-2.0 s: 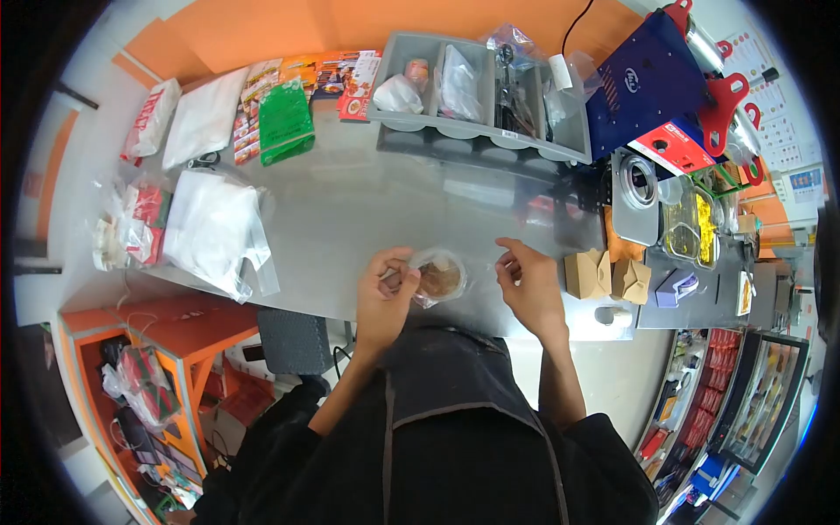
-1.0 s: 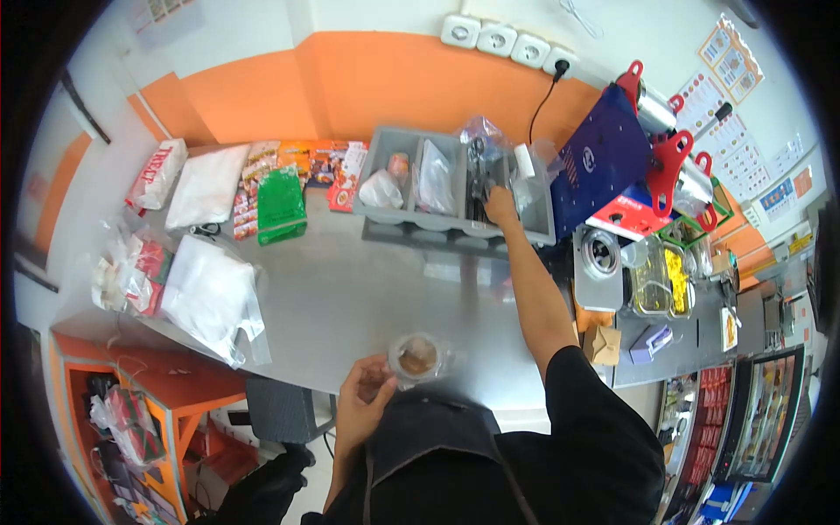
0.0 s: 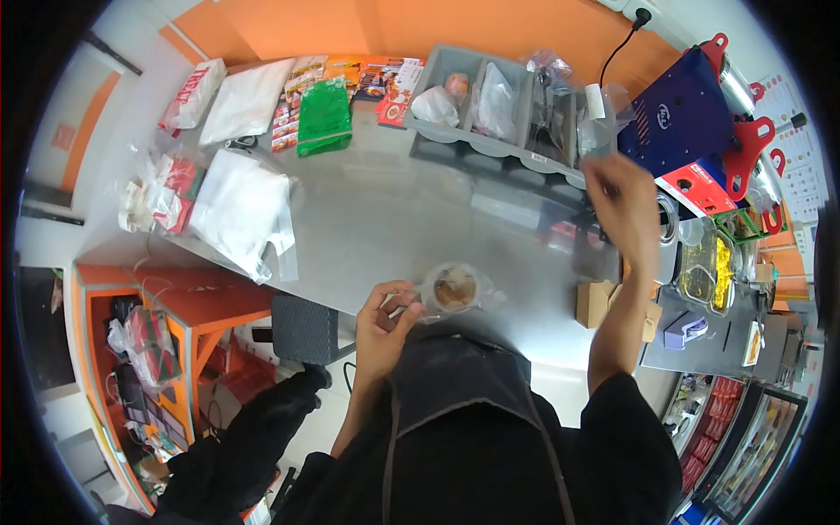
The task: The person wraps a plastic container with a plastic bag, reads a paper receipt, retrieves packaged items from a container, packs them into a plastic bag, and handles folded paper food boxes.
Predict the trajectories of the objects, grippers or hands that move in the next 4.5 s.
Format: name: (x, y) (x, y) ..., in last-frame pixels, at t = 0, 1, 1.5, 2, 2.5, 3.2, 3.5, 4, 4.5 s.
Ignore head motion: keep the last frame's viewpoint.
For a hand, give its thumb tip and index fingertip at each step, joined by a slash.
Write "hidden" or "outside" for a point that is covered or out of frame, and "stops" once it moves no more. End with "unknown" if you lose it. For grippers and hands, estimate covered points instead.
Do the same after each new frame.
small dark wrapped utensil: (398, 311) hidden hidden (423, 288) (420, 283) (435, 282) hidden hidden hidden
left hand: (417, 306)/(409, 285) (416, 312)/(417, 290) (430, 295)/(426, 283) (444, 283)/(438, 279) (444, 266)/(453, 262) (454, 270)/(465, 270) (448, 277)/(443, 248) (451, 274)/(457, 284) (445, 263)/(464, 270)
right hand: (590, 175)/(587, 167) (432, 308)/(432, 301) (438, 296)/(437, 279) (478, 285)/(490, 264) (477, 272)/(473, 277) (491, 305)/(489, 286) (453, 288)/(451, 276) (448, 283)/(443, 269) (444, 300)/(441, 295)

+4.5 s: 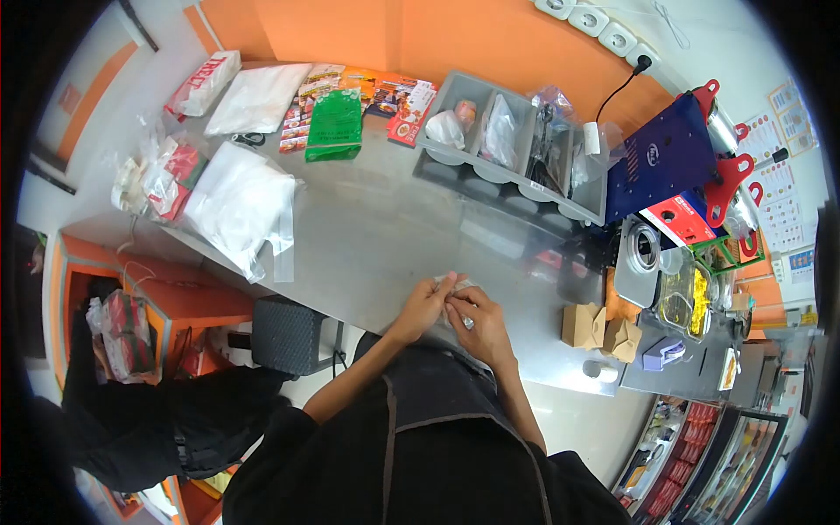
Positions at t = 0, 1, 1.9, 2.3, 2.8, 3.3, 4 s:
small dark wrapped utensil: hidden (433, 301) (448, 306) (454, 308) (454, 304) (455, 301) (449, 306)
left hand: (451, 273)/(466, 282) (452, 299)/(442, 294) (436, 310)/(434, 312) (430, 317)/(429, 323) (415, 302)/(423, 311) (417, 289)/(420, 301) (430, 316)/(432, 306)
right hand: (449, 308)/(448, 302) (465, 289)/(464, 283) (467, 303)/(460, 297) (480, 297)/(467, 292) (477, 296)/(474, 292) (481, 294)/(482, 291) (457, 326)/(451, 316)

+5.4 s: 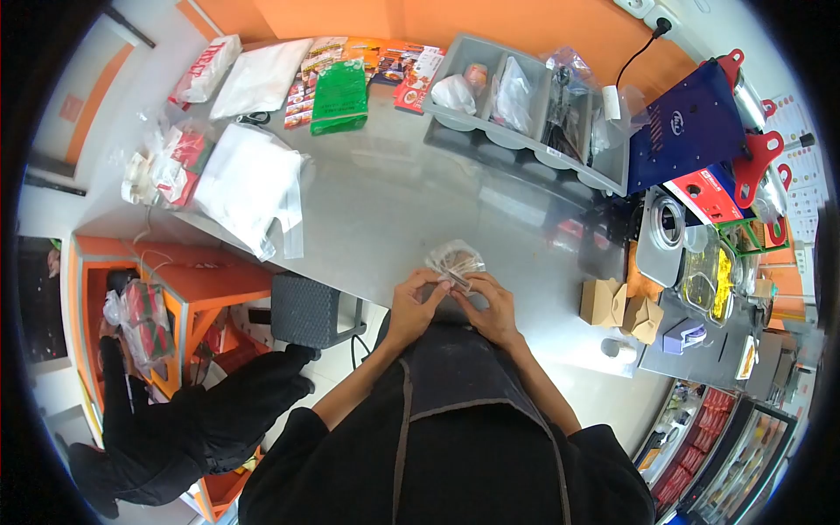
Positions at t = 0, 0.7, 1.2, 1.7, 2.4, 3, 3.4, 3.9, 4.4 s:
round plastic food container in a small clear bag: (455, 268) (459, 268) (468, 274) (466, 271) (469, 264) (467, 264) (467, 266) (472, 262) (469, 280)
small dark wrapped utensil: (458, 278) hidden hidden hidden hidden (443, 278) (439, 279) (448, 276) hidden
left hand: (444, 285)/(446, 278) (439, 287)/(444, 276) (444, 280)/(449, 277) (441, 289)/(443, 283) (442, 289)/(438, 284) (425, 276)/(423, 269) (419, 275)/(419, 268) (413, 271)/(416, 263) (443, 302)/(432, 261)
right hand: (455, 293)/(460, 283) (451, 286)/(456, 276) (450, 283)/(456, 276) (451, 277)/(455, 269) (466, 267)/(464, 261) (490, 258)/(490, 251) (516, 257)/(515, 255) (519, 257)/(521, 257) (489, 295)/(495, 271)

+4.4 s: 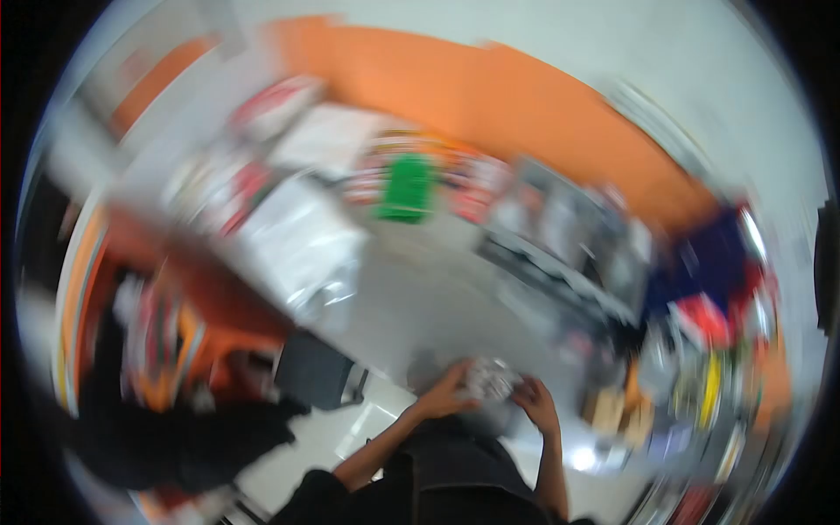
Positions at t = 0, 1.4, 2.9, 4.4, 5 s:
round plastic food container in a small clear bag: (490, 381) (553, 374) stops
large clear plastic carrier bag: (304, 245) (304, 245) (458, 341) (464, 370) (463, 343)
left hand: (475, 398)/(470, 362) (551, 384)/(543, 346) (418, 332)/(425, 328) (438, 352)/(447, 345) (431, 334)/(428, 328)
right hand: (511, 397)/(519, 377) (584, 400)/(582, 397) (542, 295)/(552, 277) (457, 361)/(451, 356) (477, 354)/(473, 349)

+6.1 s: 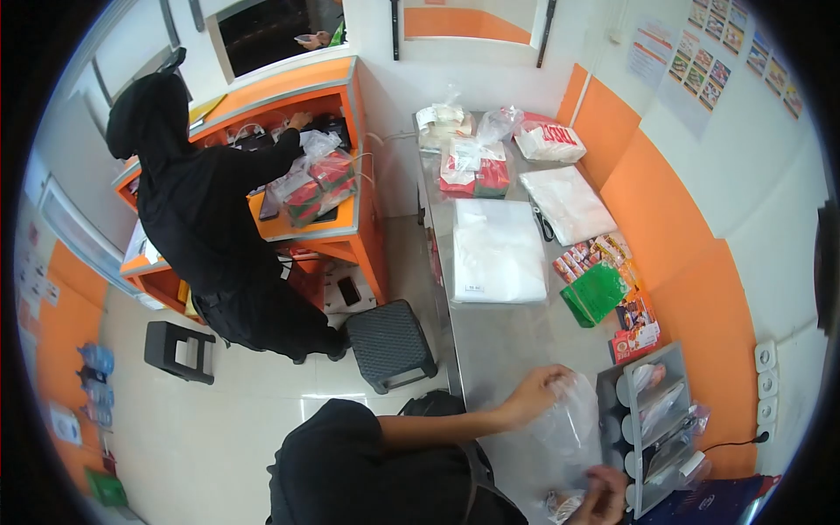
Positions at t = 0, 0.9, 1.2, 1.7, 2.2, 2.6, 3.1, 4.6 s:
large clear plastic carrier bag: (570, 427) (539, 451) (582, 440) (618, 455) (602, 425) (595, 433) (561, 400) (613, 451)
left hand: (563, 380)/(571, 378) (568, 433)/(589, 417) (544, 478)/(581, 472) (536, 418)/(570, 405) (556, 404)/(574, 388) (550, 406)/(566, 390) (565, 448)/(581, 437) (543, 455)/(578, 421)
right hand: (606, 470)/(616, 462) (562, 447)/(562, 445) (577, 447)/(577, 442) (667, 439)/(669, 432) (625, 414)/(631, 402) (658, 464)/(657, 434) (557, 428)/(567, 408) (631, 426)/(639, 402)

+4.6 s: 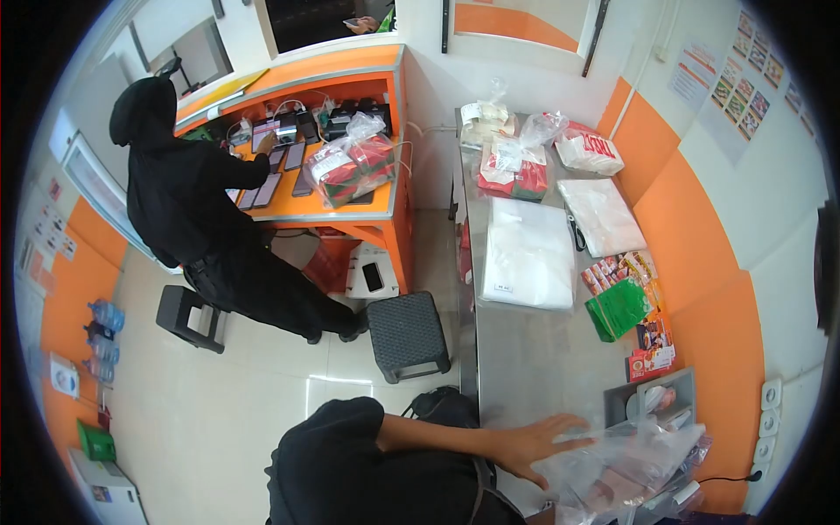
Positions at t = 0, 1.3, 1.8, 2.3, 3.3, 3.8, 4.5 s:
large clear plastic carrier bag: (621, 466) (623, 451) (597, 457) (586, 485) (639, 482) (577, 440) (606, 466)
left hand: (553, 462)/(594, 432) (596, 414)/(600, 411) (596, 381)/(593, 396) (599, 429)/(595, 437) (593, 487)/(623, 460) (581, 409)/(594, 390) (594, 436)/(609, 431)
right hand: (642, 443)/(651, 420) (582, 459)/(603, 435) (634, 488)/(634, 473) (632, 493)/(634, 448) (652, 431)/(676, 434) outside/(574, 523) outside

